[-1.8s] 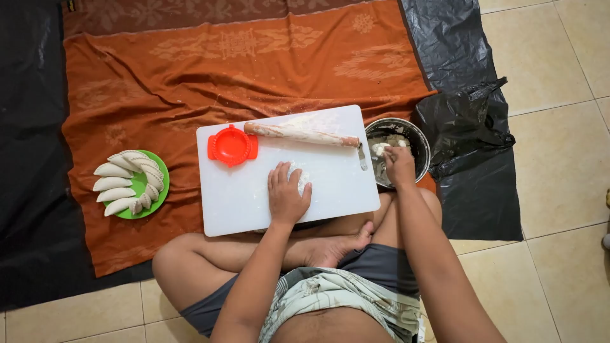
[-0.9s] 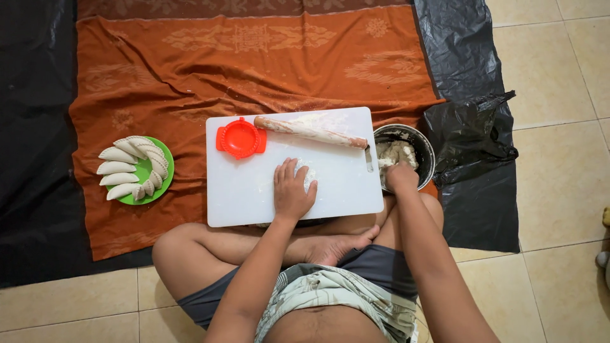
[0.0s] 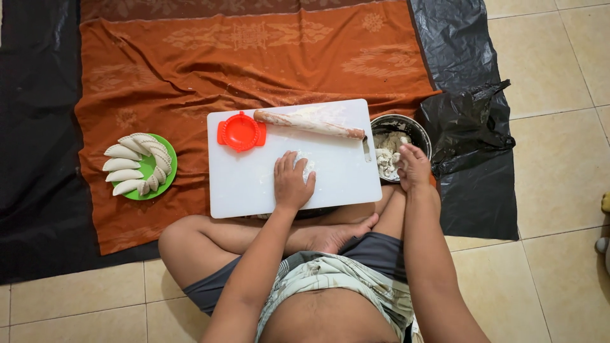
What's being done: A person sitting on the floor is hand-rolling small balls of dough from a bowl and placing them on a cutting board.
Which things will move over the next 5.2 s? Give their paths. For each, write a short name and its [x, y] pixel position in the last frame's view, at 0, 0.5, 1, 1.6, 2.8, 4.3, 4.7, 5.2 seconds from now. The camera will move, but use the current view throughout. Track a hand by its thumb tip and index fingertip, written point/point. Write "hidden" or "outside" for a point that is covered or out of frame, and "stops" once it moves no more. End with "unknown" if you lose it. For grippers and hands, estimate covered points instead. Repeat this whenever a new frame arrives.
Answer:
white dough ball: [402, 162] [388, 160] [260, 164] [292, 180] [289, 172] [269, 173] stops
small piece of dough: hidden hidden hidden hidden hidden [389, 146] [403, 140] [330, 156]
left hand: [313, 172]/[306, 162] [313, 172]/[306, 162] [252, 150]/[263, 160] [267, 155]/[281, 162] [283, 157]/[293, 168] [278, 166]/[282, 170] [280, 167]/[282, 169] [278, 171]/[284, 158]
right hand: [401, 145]/[406, 144] [405, 144]/[389, 145] [291, 171]/[279, 159] [293, 169]/[286, 174] [292, 178]/[283, 161] [394, 152]/[395, 154] [400, 146]/[406, 140] [327, 163]/[332, 150]

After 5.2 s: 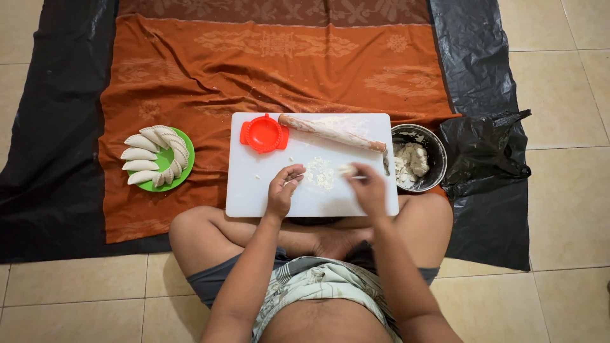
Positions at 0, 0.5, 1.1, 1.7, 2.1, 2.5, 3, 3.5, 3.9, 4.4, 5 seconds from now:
white dough ball: [287, 180] [287, 184] [291, 186] [305, 193] [314, 176] [286, 174] [317, 190] [319, 181] [283, 167] [316, 185] [381, 181]
small piece of dough: [347, 171] [301, 183] hidden hidden hidden hidden hidden hidden hidden hidden hidden
left hand: [295, 180]/[302, 168] [291, 169]/[297, 176] [287, 167]/[294, 192] [295, 175]/[297, 174] [313, 177]/[307, 161] [295, 157]/[295, 181] [297, 162]/[307, 167] [315, 173]/[315, 163] [272, 140]/[286, 165] [291, 155]/[304, 158] [311, 217]/[297, 175]
right hand: [343, 176]/[350, 165] [298, 200]/[299, 176] [311, 192]/[309, 177] [303, 185]/[305, 190] [335, 168]/[318, 173] [341, 179]/[316, 172] [320, 178]/[309, 180] [343, 168]/[332, 159] [322, 142]/[322, 131] [311, 168]/[314, 184] [373, 167]/[381, 170]

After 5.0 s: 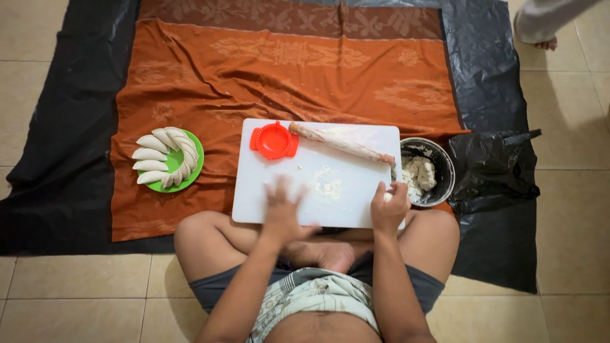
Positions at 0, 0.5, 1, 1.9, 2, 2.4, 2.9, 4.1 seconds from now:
white dough ball: [389, 196] [387, 192] [384, 190] [380, 191] [379, 192] [379, 192] [380, 190] [359, 198]
left hand: [317, 229]/[305, 187] [304, 208]/[314, 187] [304, 206]/[315, 184] [314, 212]/[314, 186] [312, 213]/[313, 187] [309, 214]/[313, 187] stops
right hand: [381, 182]/[389, 185] [379, 179]/[388, 180] [378, 180]/[383, 183] [371, 184]/[375, 187] [372, 186]/[376, 189] [370, 185]/[374, 189] [374, 183]/[377, 187] [345, 189]/[356, 187]

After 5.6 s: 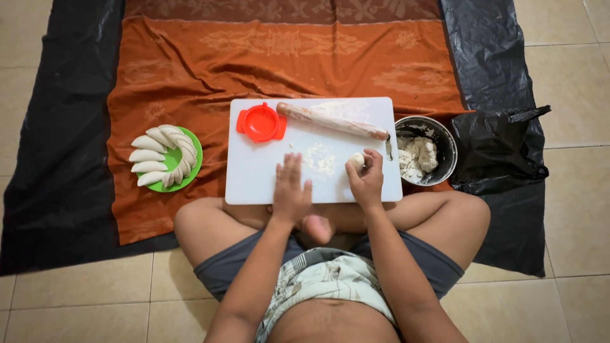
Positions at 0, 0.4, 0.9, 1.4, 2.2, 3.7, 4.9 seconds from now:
white dough ball: [357, 161] [305, 159] [295, 143] [344, 162] [313, 148] [322, 147] [324, 160]
left hand: [310, 181]/[301, 155] [280, 172]/[268, 155] [280, 172]/[269, 158] [280, 172]/[273, 161] [317, 149]/[313, 140] [325, 144]/[317, 133] [321, 150]/[323, 135]
right hand: [347, 164]/[366, 151] [303, 165]/[301, 154] [291, 148]/[290, 139] [344, 148]/[340, 148] [343, 151]/[326, 139] [342, 142]/[335, 125] [345, 146]/[337, 129]

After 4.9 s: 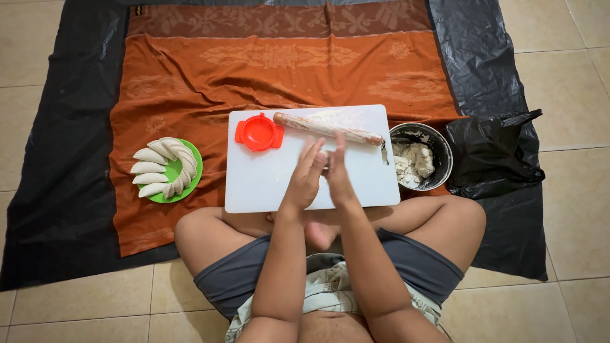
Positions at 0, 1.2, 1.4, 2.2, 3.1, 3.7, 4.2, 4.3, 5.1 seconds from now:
white dough ball: [325, 162] [341, 157] [347, 159] [292, 168] [282, 159] [315, 163] [347, 163] [345, 162] [290, 171]
left hand: [321, 152]/[323, 138] [330, 150]/[327, 138] [317, 144]/[321, 142] [284, 142]/[296, 172] [290, 145]/[287, 145] [302, 140]/[310, 149] [304, 142]/[305, 135] [312, 146]/[306, 142] [286, 150]/[294, 179]
right hand: [345, 148]/[337, 132] [340, 139]/[334, 143] [332, 146]/[349, 153] [328, 160]/[308, 147] [348, 155]/[309, 128] [324, 159]/[306, 154] [343, 149]/[336, 146] [327, 150]/[336, 148] [338, 158]/[318, 142]

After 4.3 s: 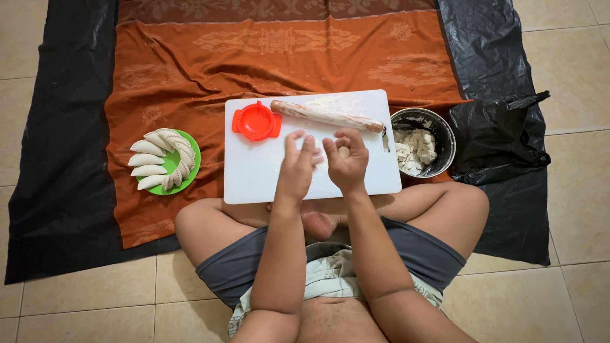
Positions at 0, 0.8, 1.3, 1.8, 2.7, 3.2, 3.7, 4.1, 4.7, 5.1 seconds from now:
white dough ball: [343, 152] [287, 162] [326, 163] [335, 160] [309, 162] [344, 152] [320, 150] [273, 164] [345, 157] [321, 150]
left hand: [309, 136]/[303, 132] [283, 140]/[291, 170] [298, 134]/[291, 131] [310, 139]/[317, 135] [296, 135]/[308, 143] [319, 154]/[325, 139] [317, 146]/[317, 136] [265, 144]/[279, 168] [308, 141]/[307, 142] [322, 149]/[319, 139]
right hand: [324, 140]/[334, 137] [335, 148]/[315, 132] [323, 159]/[311, 148] [341, 137]/[330, 139] [317, 148]/[303, 133] [340, 134]/[333, 139] [337, 137]/[332, 129] [302, 153]/[295, 143] [334, 141]/[331, 148] [338, 136]/[328, 129]

